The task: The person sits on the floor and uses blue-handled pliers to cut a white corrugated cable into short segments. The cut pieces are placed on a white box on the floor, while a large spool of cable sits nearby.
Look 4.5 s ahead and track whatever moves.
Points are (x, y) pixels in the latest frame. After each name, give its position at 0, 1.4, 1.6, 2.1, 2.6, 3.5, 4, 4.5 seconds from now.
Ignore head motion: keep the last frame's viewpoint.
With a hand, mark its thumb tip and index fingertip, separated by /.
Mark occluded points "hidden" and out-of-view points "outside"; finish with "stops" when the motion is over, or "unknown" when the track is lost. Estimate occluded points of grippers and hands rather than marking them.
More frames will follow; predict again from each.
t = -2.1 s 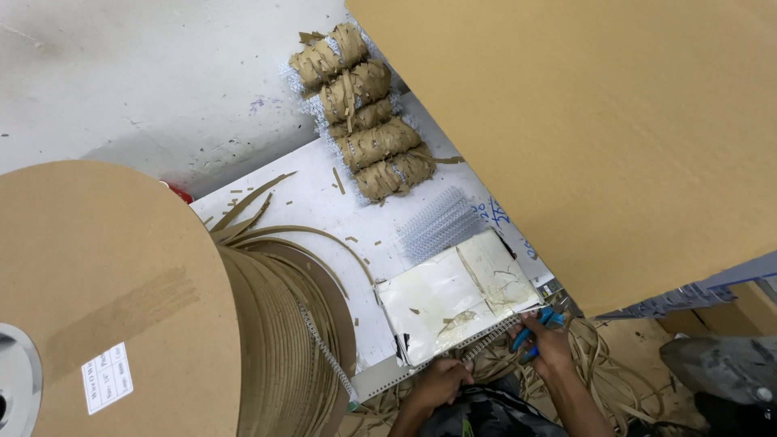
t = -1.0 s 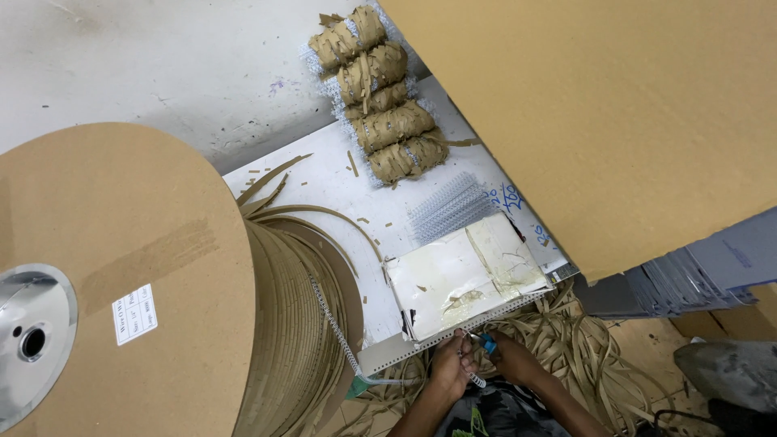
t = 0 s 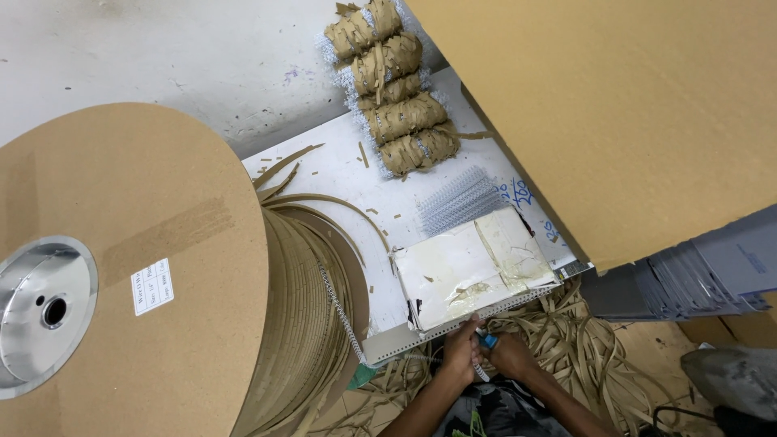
blue-handled pliers: (488, 340) (523, 336) (553, 306) (560, 301) (494, 339) (506, 342) (554, 311) (538, 277)
long white corrugated cable: (480, 371) (496, 361) (479, 340) (464, 334) (475, 371) (481, 368) (483, 374) (457, 361)
short white cable segment: (512, 305) (455, 272) (455, 272) (455, 272) (455, 272) (455, 272) (455, 272) hidden
short white cable segment: hidden hidden hidden hidden hidden (512, 304) (512, 317) (474, 285)
left hand: (477, 314)/(486, 322) (498, 321)/(517, 346) (492, 351)/(492, 360) (471, 322)/(473, 345) (468, 325)/(477, 326) (477, 318)/(483, 323) (484, 330)/(487, 329) (446, 307)/(438, 288)
right hand: (480, 348)/(488, 359) (495, 346)/(495, 347) (531, 296)/(537, 300) (539, 291)/(554, 297) (496, 353)/(489, 333) (488, 346)/(488, 353) (545, 295)/(541, 297) (521, 272)/(510, 270)

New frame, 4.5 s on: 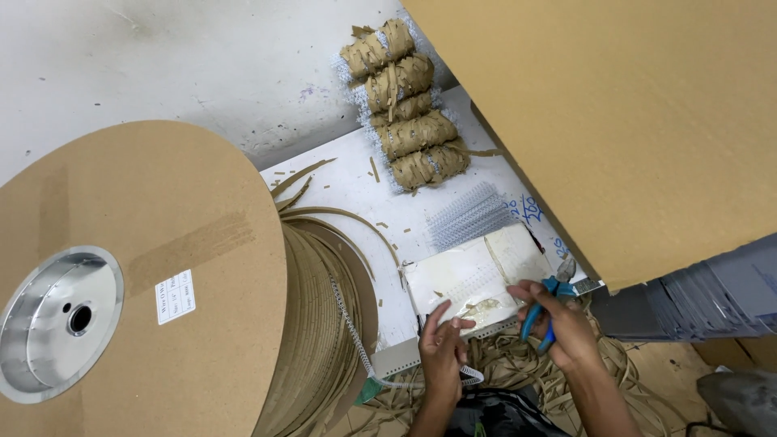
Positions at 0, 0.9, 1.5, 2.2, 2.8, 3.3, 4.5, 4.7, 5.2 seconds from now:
blue-handled pliers: (549, 293) (574, 314) (519, 354) (498, 360) (566, 327) (550, 293) (569, 313) (569, 321) (531, 355)
long white corrugated cable: (467, 375) (483, 345) (480, 387) (484, 389) (440, 387) (465, 389) (474, 350) (461, 351) (423, 414)
short white cable segment: (483, 299) (468, 289) (468, 289) (468, 289) (468, 289) hidden hidden hidden hidden
short white cable segment: hidden hidden hidden (517, 321) (527, 338) (484, 304) (471, 291) (471, 291) hidden
left hand: (456, 320)/(448, 301) (490, 356)/(488, 371) (479, 343)/(488, 344) (483, 332)/(483, 348) (499, 356)/(499, 351) (457, 315)/(455, 307) (479, 361)/(486, 366) (474, 343)/(481, 366) (516, 386)/(512, 413)
right hand: (532, 287)/(520, 285) (552, 304)/(564, 310) (506, 359)/(506, 359) (484, 375)/(496, 380) (553, 316)/(548, 313) (533, 286)/(523, 284) (548, 305)/(558, 313) (551, 306)/(558, 322) (513, 349)/(504, 345)

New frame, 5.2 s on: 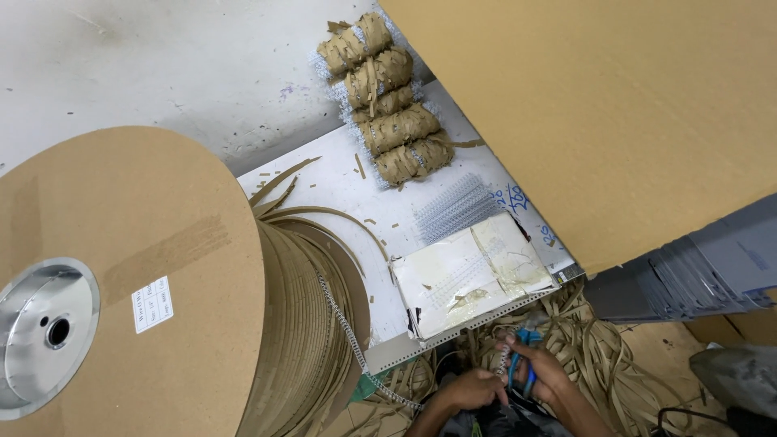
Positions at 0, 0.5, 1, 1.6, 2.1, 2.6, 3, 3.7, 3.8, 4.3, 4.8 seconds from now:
blue-handled pliers: (524, 344) (552, 315) (539, 314) (549, 309) (549, 312) (496, 342) (489, 338) (540, 322) (550, 316) (555, 306) (507, 331)
long white corrugated cable: (419, 407) (462, 357) (410, 397) (412, 393) (415, 391) (413, 402) (413, 400) (416, 396) (416, 395) (415, 390) (414, 398)
short white cable segment: hidden hidden hidden hidden hidden hidden (508, 311) (510, 311) (511, 311) (501, 317) (466, 291)
left hand: (510, 375)/(507, 401) (469, 348)/(484, 359) (459, 332)/(460, 354) (460, 334)/(461, 355) (461, 330)/(461, 356) (465, 339)/(469, 333) (463, 338)/(469, 333) (477, 327)/(476, 325) (477, 326)/(477, 324) (467, 334)/(470, 330) (470, 326)/(487, 322)
right hand: (507, 338)/(498, 335) (536, 301)/(541, 310) (521, 302)/(522, 305) (533, 296)/(540, 299) (532, 299)/(545, 304) (489, 354)/(490, 332) (492, 355)/(486, 330) (524, 309)/(522, 331) (545, 293)/(531, 311) (537, 295)/(537, 301) (485, 348)/(483, 348)

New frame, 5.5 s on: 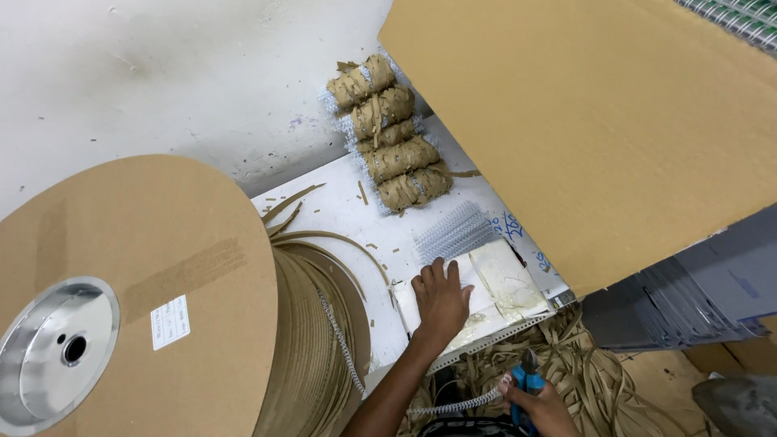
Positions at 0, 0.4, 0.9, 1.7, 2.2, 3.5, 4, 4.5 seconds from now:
blue-handled pliers: (526, 379) (534, 379) (535, 365) (535, 350) (525, 359) hidden hidden (510, 347)
long white corrugated cable: (449, 408) (470, 406) (477, 383) (480, 368) (471, 385) hidden hidden (460, 433)
left hand: (470, 288)/(454, 264) (435, 249)/(437, 242) (477, 247)/(446, 209) (467, 251)/(441, 207) (464, 243)/(446, 227) (321, 421)/(318, 420) (330, 430)/(337, 428) outside
right hand: (503, 378)/(501, 381) (514, 377)/(514, 376) (513, 360)/(512, 364) (515, 345)/(515, 350) (506, 363)/(505, 362) unknown

